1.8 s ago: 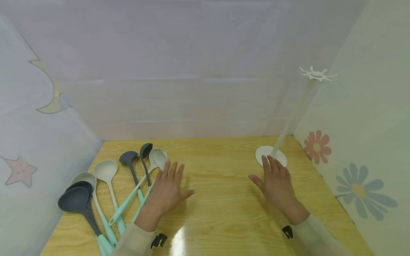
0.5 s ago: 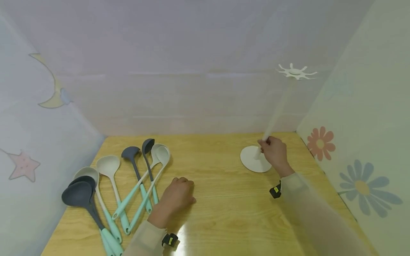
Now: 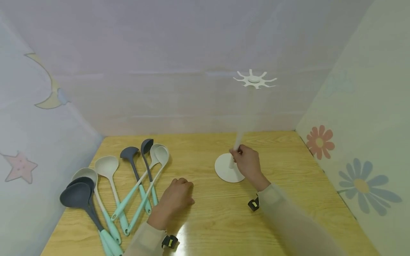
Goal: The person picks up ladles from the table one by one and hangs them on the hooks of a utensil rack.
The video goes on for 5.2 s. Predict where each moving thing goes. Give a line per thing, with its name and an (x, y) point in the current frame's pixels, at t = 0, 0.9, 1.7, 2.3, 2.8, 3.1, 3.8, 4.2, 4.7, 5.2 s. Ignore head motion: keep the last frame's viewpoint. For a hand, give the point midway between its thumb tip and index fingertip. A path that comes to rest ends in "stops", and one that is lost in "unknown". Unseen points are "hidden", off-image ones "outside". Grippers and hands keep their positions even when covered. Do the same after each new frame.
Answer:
white utensil rack: (241, 129) (227, 135) stops
white ladle with mint handle: (151, 187) (151, 187) (151, 187) (153, 189) (163, 181) (166, 172) (179, 159) (191, 145) (209, 140) (214, 136)
left hand: (197, 196) (195, 197) (150, 197) (155, 198) (171, 185) (174, 176) (186, 154) (199, 136) (220, 131) (226, 125)
right hand: (236, 152) (224, 158) (226, 156) (227, 143) (228, 139) stops

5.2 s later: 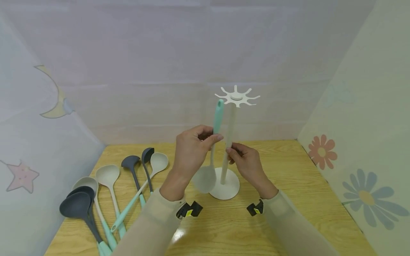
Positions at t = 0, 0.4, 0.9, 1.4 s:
right hand: (231, 149) (231, 149) (253, 124) (251, 102)

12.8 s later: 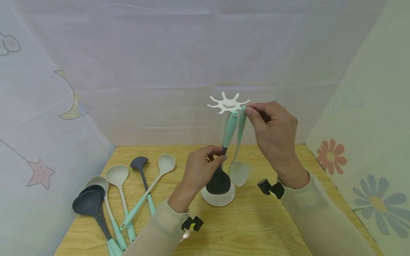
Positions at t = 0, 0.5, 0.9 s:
left hand: (231, 155) (230, 157) (220, 160)

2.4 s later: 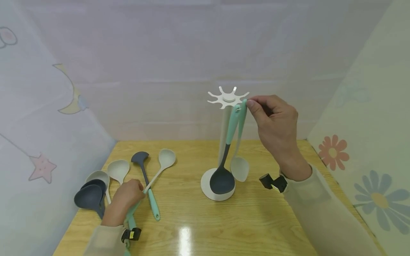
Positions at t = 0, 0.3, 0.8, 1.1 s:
white ladle with mint handle: (147, 188) (150, 188) (165, 175) (172, 167)
left hand: (147, 194) (151, 197) (170, 178) (176, 170)

